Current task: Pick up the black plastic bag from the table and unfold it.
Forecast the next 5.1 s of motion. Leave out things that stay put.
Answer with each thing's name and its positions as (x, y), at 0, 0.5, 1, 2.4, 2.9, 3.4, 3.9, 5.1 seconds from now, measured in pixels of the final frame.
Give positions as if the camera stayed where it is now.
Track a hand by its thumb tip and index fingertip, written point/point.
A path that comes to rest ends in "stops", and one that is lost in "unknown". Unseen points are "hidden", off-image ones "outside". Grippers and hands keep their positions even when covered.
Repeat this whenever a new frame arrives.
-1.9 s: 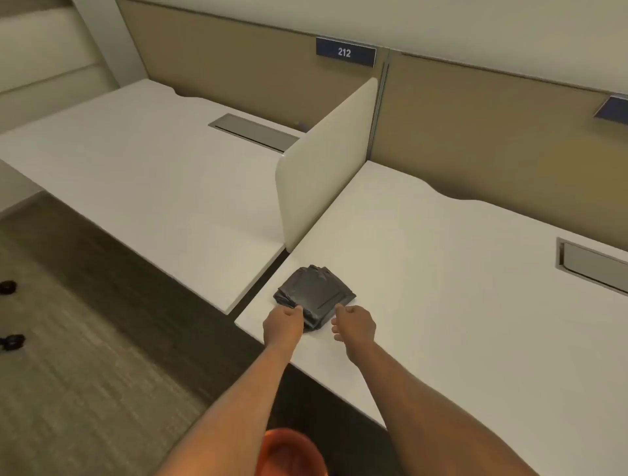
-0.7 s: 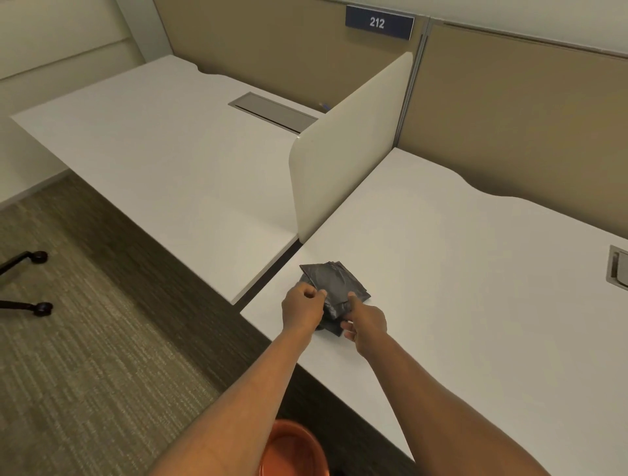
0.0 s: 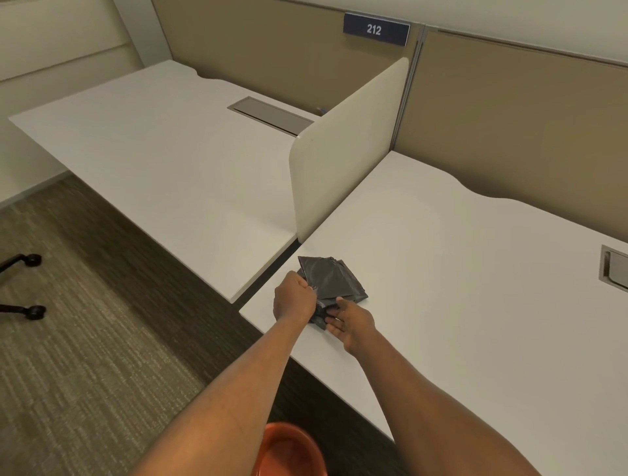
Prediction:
black plastic bag: (325, 281) (316, 291) (273, 368) outside outside outside outside outside
left hand: (303, 290)/(305, 288) (297, 297)/(296, 301) (247, 372)/(256, 359) outside outside outside unknown
right hand: (335, 301)/(331, 307) (345, 290)/(334, 302) (290, 347)/(291, 352) outside outside outside unknown

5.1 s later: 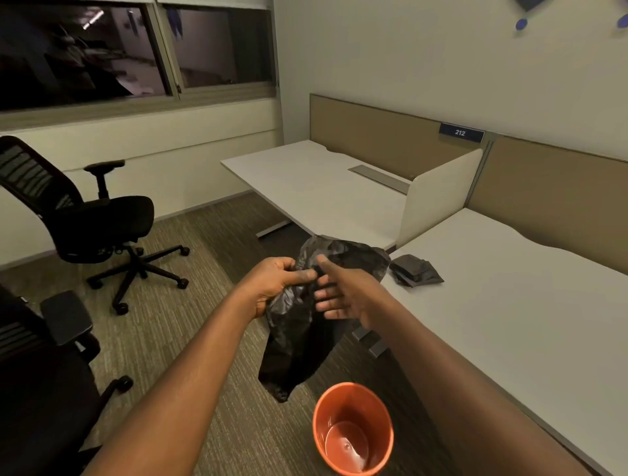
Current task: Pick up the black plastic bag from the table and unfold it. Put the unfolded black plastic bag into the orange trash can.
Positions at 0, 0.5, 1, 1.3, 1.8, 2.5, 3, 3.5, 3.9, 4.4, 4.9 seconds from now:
black plastic bag: (304, 319) (305, 318) (314, 334) (315, 335) (306, 342) (323, 340) (331, 378) (327, 385) (341, 396) (346, 394) (354, 412)
left hand: (314, 277)/(310, 276) (244, 303)/(235, 305) (297, 302)/(302, 239) (302, 291)/(304, 285) (275, 282)/(267, 288) (270, 344)/(275, 339) (276, 335)/(282, 343) (286, 334)/(291, 345) (304, 342)/(302, 351) (302, 358)/(305, 363) (309, 390)/(309, 395)
right hand: (316, 258)/(317, 283) (352, 292)/(352, 299) (332, 285)/(326, 284) (336, 269)/(339, 276) (377, 313)/(377, 321) (376, 325)/(370, 327) (386, 345)/(377, 347) (382, 347)/(384, 347) (389, 356)/(385, 353) (396, 359)/(392, 371) (393, 379)/(394, 395)

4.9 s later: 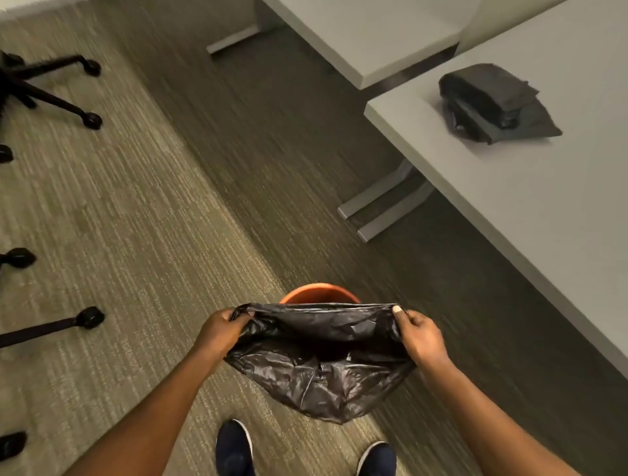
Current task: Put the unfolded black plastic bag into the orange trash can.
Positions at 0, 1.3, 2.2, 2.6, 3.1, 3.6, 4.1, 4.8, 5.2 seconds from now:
black plastic bag: (322, 353) (320, 323) (307, 333) (311, 344) (313, 345) (312, 342) (314, 333) (326, 350) (315, 350)
left hand: (251, 313)/(251, 320) (266, 305)/(265, 319) (255, 370)/(258, 370) (270, 374)/(259, 371) (317, 424)/(331, 417) (357, 396)/(363, 387) (369, 342)/(375, 338) (378, 312)/(371, 302) (327, 290)/(325, 292)
right hand: (396, 307)/(394, 331) (365, 290)/(379, 288) (312, 383)/(303, 377) (344, 407)/(335, 394) (359, 391)/(354, 399) (367, 385)/(364, 383) (376, 365)/(372, 366) (370, 334)/(371, 332) (370, 313)/(363, 323)

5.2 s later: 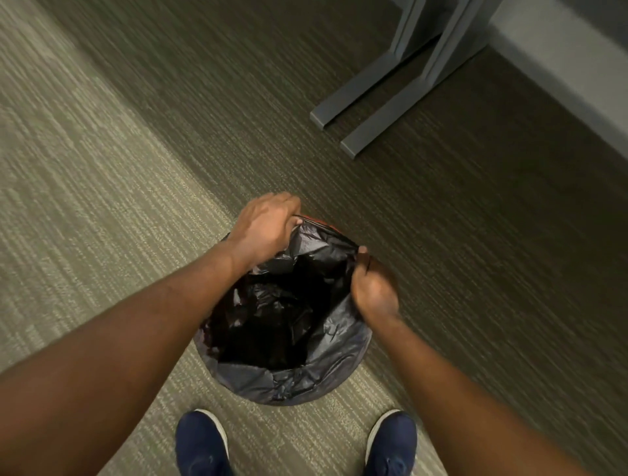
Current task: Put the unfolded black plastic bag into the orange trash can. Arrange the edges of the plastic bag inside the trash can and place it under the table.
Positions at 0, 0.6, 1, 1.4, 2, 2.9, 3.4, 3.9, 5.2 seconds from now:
black plastic bag: (285, 312) (263, 328) (254, 346) (247, 326) (254, 323) (257, 321) (249, 323) (250, 322) (254, 318)
orange trash can: (285, 312) (255, 328) (249, 348) (246, 327) (260, 322) stops
left hand: (294, 216)/(291, 221) (216, 242)/(214, 250) (181, 287)/(189, 299) (160, 287)/(176, 320) (134, 318)/(169, 311) (170, 325)/(187, 337) (164, 285)/(179, 311) (130, 291)/(173, 295) (172, 353)/(194, 351)
right hand: (368, 246)/(358, 263) (316, 231)/(316, 255) (310, 248)/(307, 254) (307, 259)/(318, 259) (372, 311)/(342, 314) (273, 364)/(291, 336) (297, 262)/(315, 253) (329, 255)/(317, 277) (330, 323)/(335, 322)

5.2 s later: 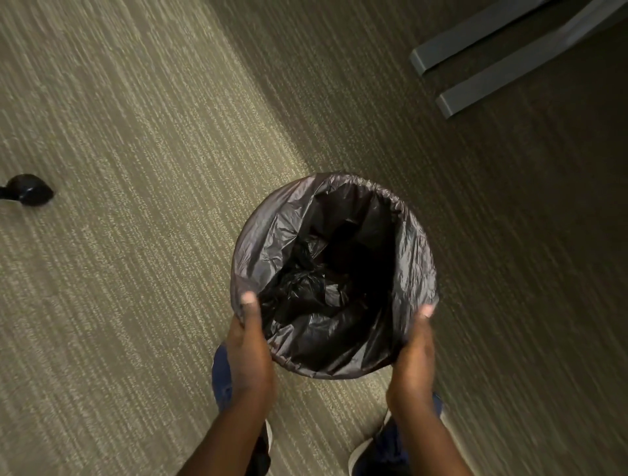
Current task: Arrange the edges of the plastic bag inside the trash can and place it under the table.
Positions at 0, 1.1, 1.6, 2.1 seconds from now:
black plastic bag: (334, 275) (432, 177) (586, 130) outside
orange trash can: (334, 277) (425, 181) (566, 140) (619, 126)
left hand: (252, 293)/(260, 292) (356, 190)/(358, 186) (528, 132)/(500, 138) (600, 134)/(578, 131)
right hand: (427, 301)/(413, 298) (463, 252)/(458, 241) (570, 204)/(570, 194) (601, 179)/(595, 177)

